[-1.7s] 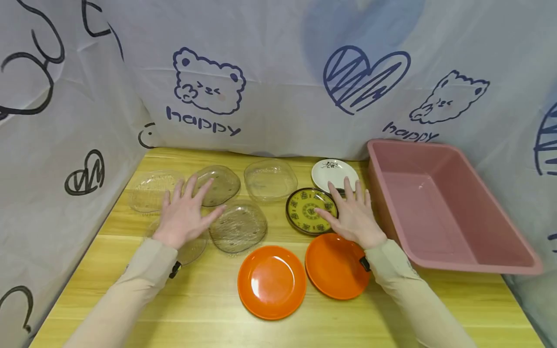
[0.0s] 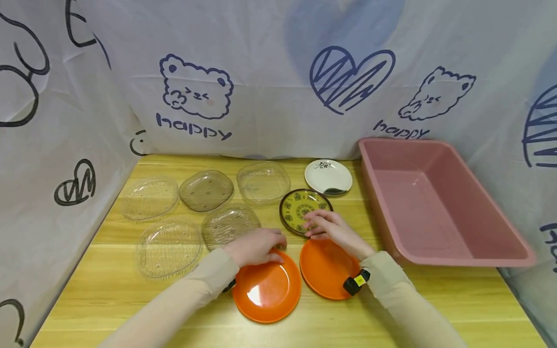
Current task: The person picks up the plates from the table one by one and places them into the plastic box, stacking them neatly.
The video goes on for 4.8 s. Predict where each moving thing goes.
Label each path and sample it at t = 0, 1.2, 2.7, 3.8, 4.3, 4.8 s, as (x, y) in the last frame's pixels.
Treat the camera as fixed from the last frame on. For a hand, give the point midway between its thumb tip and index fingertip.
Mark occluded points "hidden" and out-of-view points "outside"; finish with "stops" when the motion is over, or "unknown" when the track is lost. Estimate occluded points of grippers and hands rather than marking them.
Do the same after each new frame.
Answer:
orange plate: (267, 286) (267, 284) (274, 254) (285, 221) (290, 215) (293, 214)
left hand: (282, 252) (279, 251) (275, 222) (266, 198) stops
right hand: (304, 214) (306, 216) (305, 213) (307, 208) (310, 203) (310, 203)

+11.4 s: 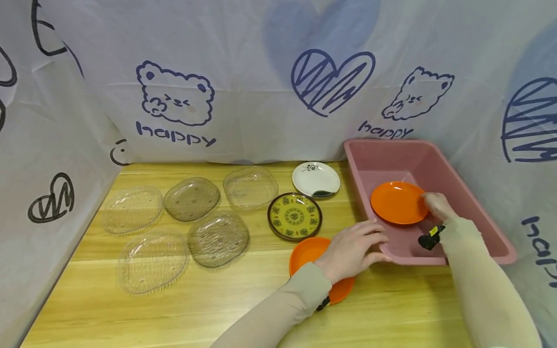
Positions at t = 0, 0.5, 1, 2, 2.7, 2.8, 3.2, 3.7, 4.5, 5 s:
orange plate: (312, 257) (312, 257) (312, 257) (312, 257) (312, 257) (312, 257) (312, 257) (320, 280) (317, 284) (300, 283)
left hand: (381, 245) (381, 245) (381, 245) (330, 227) (303, 235) (300, 239) (293, 246) (292, 252) (292, 253) (284, 248)

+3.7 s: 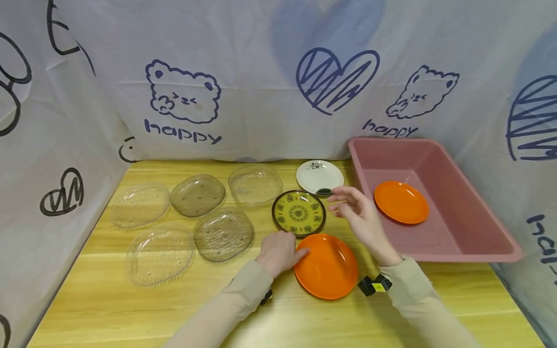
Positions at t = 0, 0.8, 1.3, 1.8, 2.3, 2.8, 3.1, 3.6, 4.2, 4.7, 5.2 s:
orange plate: (326, 266) (323, 269) (306, 268) (288, 270) (283, 261) (283, 249) (284, 241) (286, 224) (292, 219) (296, 220) (298, 222)
left hand: (296, 249) (296, 249) (289, 245) (283, 241) (279, 234) (277, 223) (274, 216) (271, 205) (273, 201) (276, 204) (278, 207)
right hand: (330, 197) (325, 209) (319, 211) (313, 211) (313, 211) (317, 211) (319, 211) (320, 206) (319, 205) (316, 209) (316, 210)

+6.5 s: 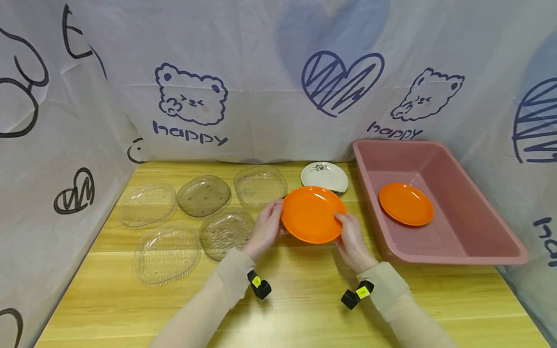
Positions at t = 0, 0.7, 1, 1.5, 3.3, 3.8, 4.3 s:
orange plate: (313, 215) (325, 205) (334, 197) (358, 184) (411, 170) (415, 176) hidden
left hand: (284, 201) (285, 190) (290, 188) (307, 188) (378, 229) (386, 241) (385, 241)
right hand: (328, 207) (340, 199) (350, 193) (372, 181) (420, 169) (424, 174) unknown

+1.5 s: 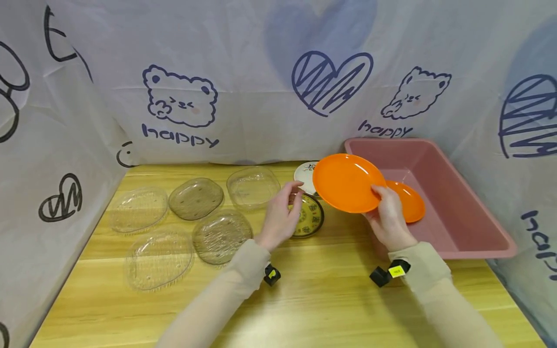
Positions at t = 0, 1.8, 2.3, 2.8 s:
orange plate: (350, 183) (402, 168) (406, 173) hidden
left hand: (299, 188) (371, 227) (379, 239) (378, 239)
right hand: (364, 179) (410, 167) (414, 172) unknown

